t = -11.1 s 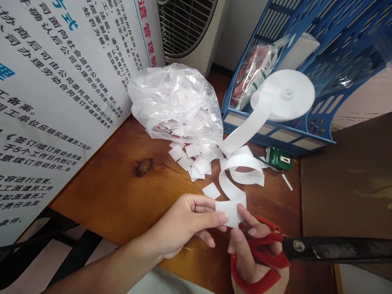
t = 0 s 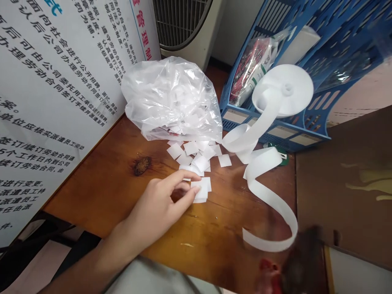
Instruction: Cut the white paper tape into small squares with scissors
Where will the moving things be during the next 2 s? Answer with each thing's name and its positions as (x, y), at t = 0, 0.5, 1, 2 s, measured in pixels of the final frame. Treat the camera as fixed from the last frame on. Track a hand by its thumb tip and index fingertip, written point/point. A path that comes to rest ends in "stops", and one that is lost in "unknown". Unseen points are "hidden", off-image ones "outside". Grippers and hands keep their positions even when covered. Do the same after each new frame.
small white tape square: (200, 190) (210, 183) stops
small white tape square: hidden (201, 164) (253, 283) (226, 243)
left hand: (198, 189)/(200, 185) (196, 175)/(200, 178) (244, 272)/(251, 277) (229, 239)/(228, 226)

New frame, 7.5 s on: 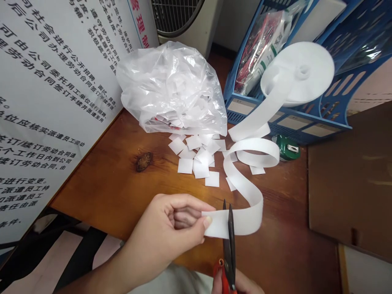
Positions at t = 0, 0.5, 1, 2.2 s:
long white tape strip: (246, 188) (253, 193) (253, 193) (248, 185)
small white tape square: (214, 224) (207, 209) (206, 171) (228, 236)
left hand: (214, 217)/(217, 211) (203, 205)/(207, 200) (203, 174)/(203, 175) (229, 236)/(217, 231)

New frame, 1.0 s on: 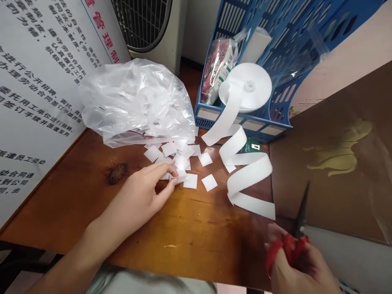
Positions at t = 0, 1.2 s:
long white tape strip: (250, 175) (218, 182)
small white tape square: (179, 176) (197, 233)
left hand: (176, 179)/(177, 181) (198, 233)/(188, 231)

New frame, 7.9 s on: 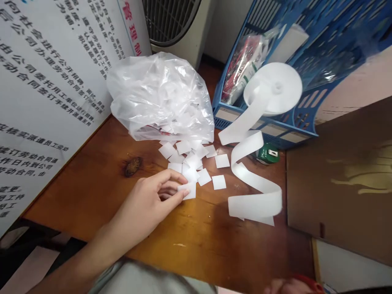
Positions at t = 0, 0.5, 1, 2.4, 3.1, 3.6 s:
red-handled scissors: hidden hidden (376, 274) (293, 232) (336, 239) outside
long white tape strip: (254, 180) (255, 183) (256, 189) (241, 182) (239, 183) (235, 176)
small white tape square: hidden (192, 180) (208, 203) (216, 220) hidden hidden
thin white tape scrap: hidden hidden hidden hidden (266, 204) (307, 143)
left hand: (189, 188)/(186, 186) (190, 173)/(191, 176) (204, 201)/(203, 202) (212, 217)/(206, 222) (201, 204)/(190, 210) (196, 200)/(187, 208)

